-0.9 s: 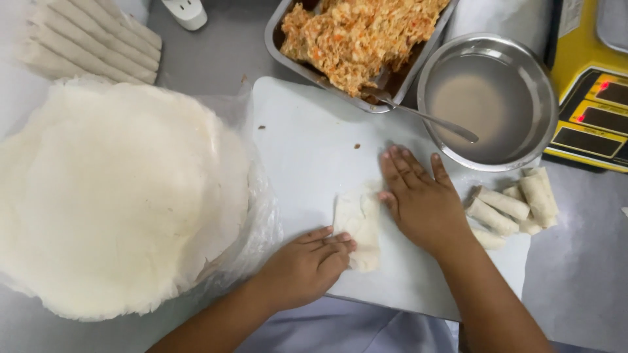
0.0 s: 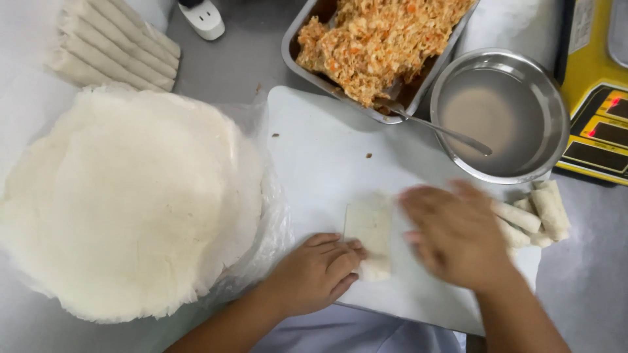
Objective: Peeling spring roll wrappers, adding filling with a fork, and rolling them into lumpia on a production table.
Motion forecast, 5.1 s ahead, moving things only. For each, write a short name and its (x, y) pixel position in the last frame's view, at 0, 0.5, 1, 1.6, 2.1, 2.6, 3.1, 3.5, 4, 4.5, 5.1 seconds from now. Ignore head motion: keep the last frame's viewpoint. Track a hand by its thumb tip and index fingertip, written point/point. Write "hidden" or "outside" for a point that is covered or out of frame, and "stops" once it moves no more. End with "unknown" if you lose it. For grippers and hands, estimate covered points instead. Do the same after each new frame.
small white lumpia with filled wrapper: (369, 241) (371, 243) (369, 258) (369, 253) (367, 249) (367, 236) (365, 231) (372, 224) (370, 215) (377, 199) (372, 192)
left hand: (354, 275)/(358, 263) (354, 275)/(362, 258) (355, 272)/(364, 257) (353, 274)/(363, 260) (350, 278)/(360, 266) (348, 243)/(362, 249) (350, 246)/(358, 232) (347, 225)/(361, 222) (347, 215)/(361, 212) (354, 226)/(366, 209) (354, 217)/(365, 185)
right hand: (413, 229)/(404, 204) (488, 158)/(479, 135) (362, 244)/(348, 207) (376, 226)/(362, 197) (373, 282)/(369, 262) (382, 249)/(367, 245) (386, 249)/(373, 244) (389, 239)/(380, 230) (402, 230)/(380, 218) (401, 228)/(383, 206) (405, 219)/(387, 182)

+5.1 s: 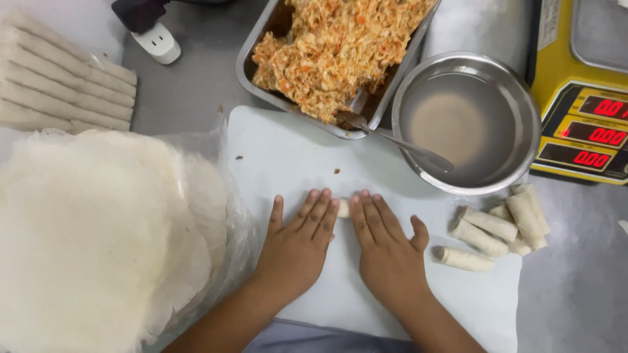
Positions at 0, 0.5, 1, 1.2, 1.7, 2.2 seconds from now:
small white lumpia with filled wrapper: (342, 208) (344, 248) (350, 261) (357, 296) outside outside
left hand: (327, 234)/(336, 200) (323, 278)/(334, 266) (345, 263)/(351, 244) (358, 300)/(366, 277) outside/(381, 333) outside/(385, 352)
right hand: (378, 234)/(357, 197) (394, 298)/(378, 260) (394, 322)/(385, 290) (401, 336)/(395, 308) outside outside/(388, 324)

